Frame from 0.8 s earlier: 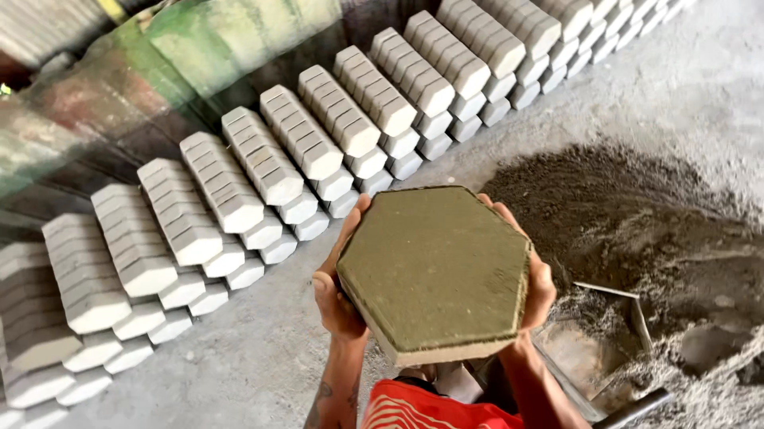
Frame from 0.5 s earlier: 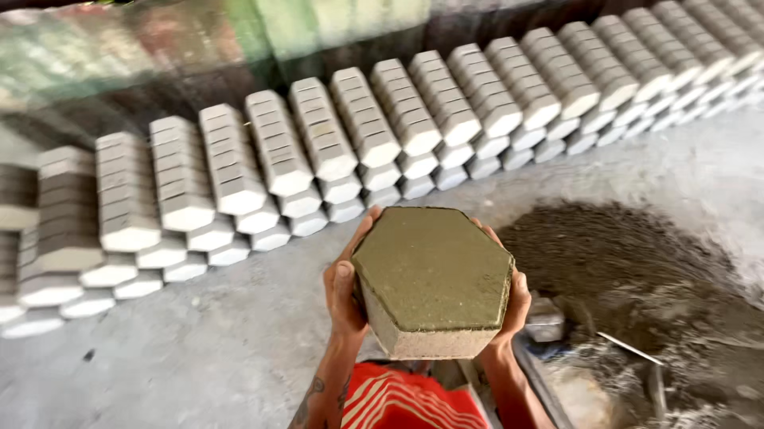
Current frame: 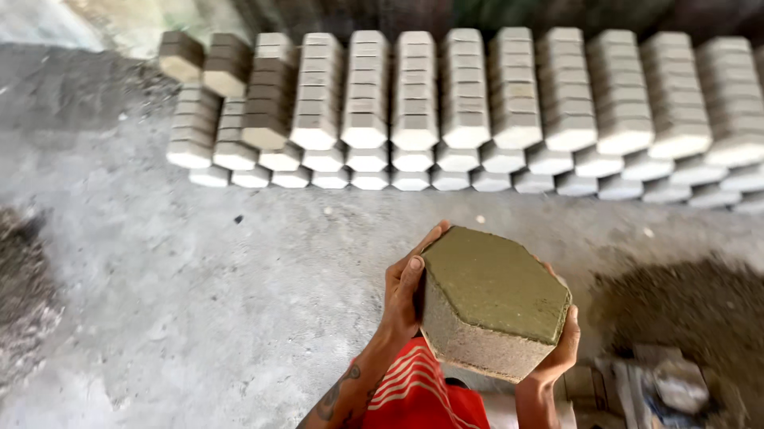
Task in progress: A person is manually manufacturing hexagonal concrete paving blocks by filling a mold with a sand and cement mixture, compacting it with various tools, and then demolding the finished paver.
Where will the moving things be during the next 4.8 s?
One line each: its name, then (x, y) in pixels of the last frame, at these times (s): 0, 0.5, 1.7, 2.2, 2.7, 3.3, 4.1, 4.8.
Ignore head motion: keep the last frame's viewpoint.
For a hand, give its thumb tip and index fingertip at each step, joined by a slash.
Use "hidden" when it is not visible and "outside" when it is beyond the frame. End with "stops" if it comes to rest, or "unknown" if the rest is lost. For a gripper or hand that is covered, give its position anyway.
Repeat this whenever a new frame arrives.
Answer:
fresh hexagonal concrete paver: (492, 300) (177, 172) (104, 35) (178, 82) (194, 94) (189, 88) (181, 75) (176, 69)
thin hexagonal base plate: (477, 371) (196, 224) (101, 59) (179, 99) (196, 110) (191, 102) (182, 90) (179, 84)
left hand: (418, 259)/(439, 230) (105, 168)/(142, 150) (90, 41)/(109, 40) (157, 75)/(169, 77) (182, 99)/(191, 105) (177, 89)/(188, 97) (172, 80)/(181, 89) (162, 71)/(164, 86)
right hand: (576, 310)/(545, 266) (264, 155)/(254, 150) (143, 37)/(141, 40) (201, 93)/(213, 92) (218, 87)/(212, 94) (213, 83)/(210, 90) (201, 68)/(205, 68) (188, 75)/(210, 84)

